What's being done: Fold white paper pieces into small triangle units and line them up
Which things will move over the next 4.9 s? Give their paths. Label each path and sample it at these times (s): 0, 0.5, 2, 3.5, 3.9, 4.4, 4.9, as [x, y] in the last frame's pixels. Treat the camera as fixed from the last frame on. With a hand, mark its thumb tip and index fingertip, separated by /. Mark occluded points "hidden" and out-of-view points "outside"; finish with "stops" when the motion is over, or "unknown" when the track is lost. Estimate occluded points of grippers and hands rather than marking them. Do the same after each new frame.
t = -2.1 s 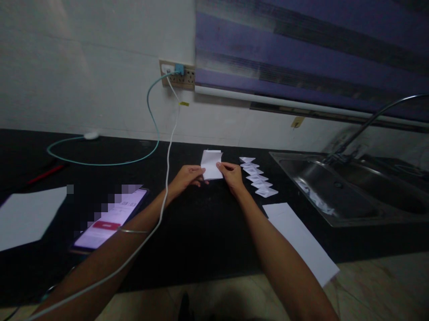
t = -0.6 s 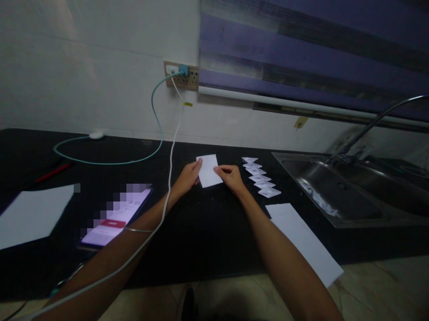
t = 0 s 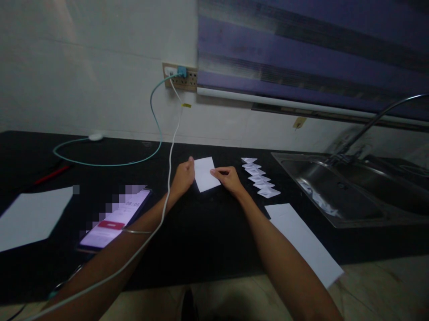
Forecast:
white folded paper piece: [206, 175] [210, 167] [210, 173] [209, 176] [212, 176] [212, 182] [210, 174]
left hand: [196, 157]/[197, 172] [201, 166]/[202, 162] [209, 170]/[205, 175] [209, 167]/[207, 177] [208, 169]/[205, 183] [210, 170]/[204, 183] [207, 166]/[202, 176]
right hand: [211, 171]/[210, 173] [216, 167]/[214, 167] [213, 168]/[212, 169] [213, 169]/[212, 172] [214, 169]/[214, 172] [210, 173]/[210, 176] [202, 186]/[206, 161]

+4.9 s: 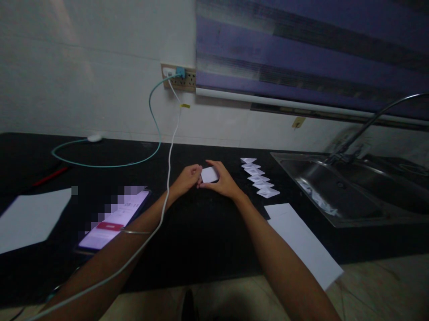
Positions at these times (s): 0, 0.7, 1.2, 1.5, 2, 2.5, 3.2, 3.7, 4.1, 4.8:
white folded paper piece: [209, 175] [207, 171] [207, 176] [210, 170] [212, 170] [213, 172] [213, 170] [213, 170] [211, 171] [209, 165]
left hand: [206, 167]/[201, 176] [205, 170]/[205, 175] [205, 170]/[206, 176] [205, 175]/[207, 175] [208, 174]/[207, 181] [211, 170]/[205, 188] [209, 171]/[203, 185] [210, 171]/[204, 182] [204, 169]/[200, 180] [205, 166]/[201, 179]
right hand: [201, 187]/[205, 161] [209, 174]/[205, 172] [207, 172]/[205, 173] [209, 169]/[211, 171] [208, 168]/[211, 169] [207, 167]/[212, 168] [208, 169]/[210, 162] [209, 169]/[211, 163] [210, 167]/[211, 166] [208, 168]/[210, 174]

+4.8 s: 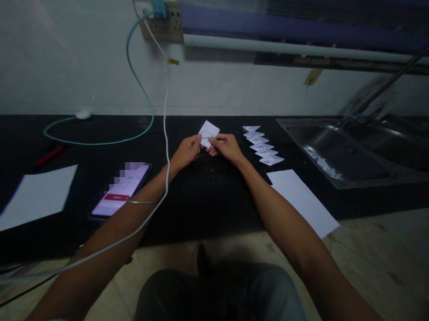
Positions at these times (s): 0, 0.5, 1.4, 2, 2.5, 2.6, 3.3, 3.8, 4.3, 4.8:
white folded paper piece: [208, 134] [211, 139] [207, 138] [211, 148] [210, 145] [210, 145] [203, 145] [202, 146] [202, 146] [207, 149]
left hand: [204, 135]/[201, 150] [210, 142]/[209, 148] [202, 132]/[204, 140] [208, 141]/[207, 149] [204, 141]/[202, 142] [204, 140]/[203, 141] [200, 137]/[199, 139] [201, 136]/[200, 139] [202, 136]/[201, 138] [206, 138]/[205, 141]
right hand: [208, 138]/[210, 144] [208, 140]/[214, 149] [212, 143]/[202, 134] [210, 139]/[209, 139] [209, 140]/[211, 137] [211, 139]/[212, 136] [207, 147]/[198, 145] [206, 148]/[200, 146] [203, 150]/[199, 146] [205, 143]/[207, 147]

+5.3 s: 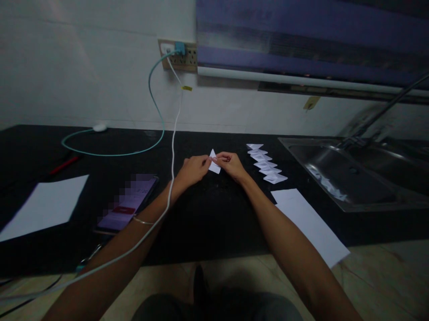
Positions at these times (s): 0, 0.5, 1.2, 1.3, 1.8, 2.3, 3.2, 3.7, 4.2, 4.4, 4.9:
white folded paper piece: [214, 162] [214, 162] [213, 166] [214, 167] [210, 166] [210, 161] [209, 166] [210, 159] [208, 156] [208, 157] [205, 155]
left hand: [212, 160]/[209, 167] [197, 166]/[183, 161] [215, 157]/[212, 167] [215, 156]/[212, 167] [209, 150]/[205, 168] [209, 152]/[213, 157] [211, 154]/[207, 167] [211, 163]/[209, 172] [214, 162]/[210, 172] [215, 162]/[209, 172] [212, 159]/[207, 169]
right hand: [212, 159]/[214, 160] [213, 159]/[215, 160] [211, 163]/[211, 163] [211, 164]/[211, 163] [211, 165]/[209, 164] [212, 160]/[212, 157] [212, 157]/[216, 155] [217, 156]/[215, 154] [216, 158]/[211, 151] [215, 158]/[211, 152] [212, 160]/[206, 150]

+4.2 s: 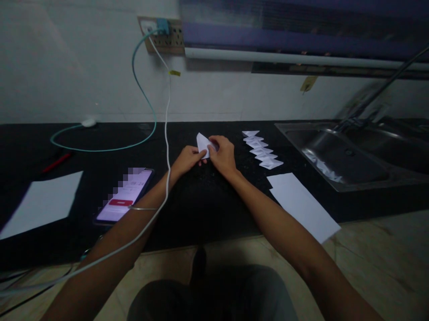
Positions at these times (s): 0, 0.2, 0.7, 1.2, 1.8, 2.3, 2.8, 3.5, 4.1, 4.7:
left hand: [209, 151]/[206, 162] [210, 151]/[205, 161] [207, 148]/[203, 158] [208, 150]/[203, 159] [205, 149]/[201, 160] [205, 150]/[201, 159] [207, 147]/[204, 159] [201, 138]/[204, 150] [204, 141]/[202, 148] [199, 142]/[197, 142]

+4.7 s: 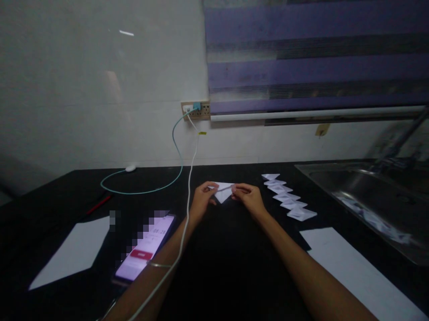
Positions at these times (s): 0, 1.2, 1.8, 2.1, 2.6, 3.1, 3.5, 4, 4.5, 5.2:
white folded paper piece: [223, 192] [225, 193] [227, 195] [227, 194] [226, 194] [226, 195] [232, 195] [232, 190] [224, 192] [223, 193]
left hand: [220, 188]/[218, 187] [217, 188]/[214, 189] [230, 193]/[232, 202] [229, 191]/[231, 201] [231, 197]/[229, 208] [232, 199]/[225, 210] [235, 204]/[229, 214] [235, 202]/[227, 213] [227, 190]/[226, 198] [226, 190]/[223, 199]
right hand: [231, 189]/[232, 186] [232, 191]/[230, 188] [227, 196]/[229, 183] [226, 196]/[226, 191] [227, 194]/[230, 192] [228, 191]/[227, 188] [236, 181]/[235, 190] [237, 180]/[236, 188] [227, 189]/[232, 188] [222, 195]/[227, 196]

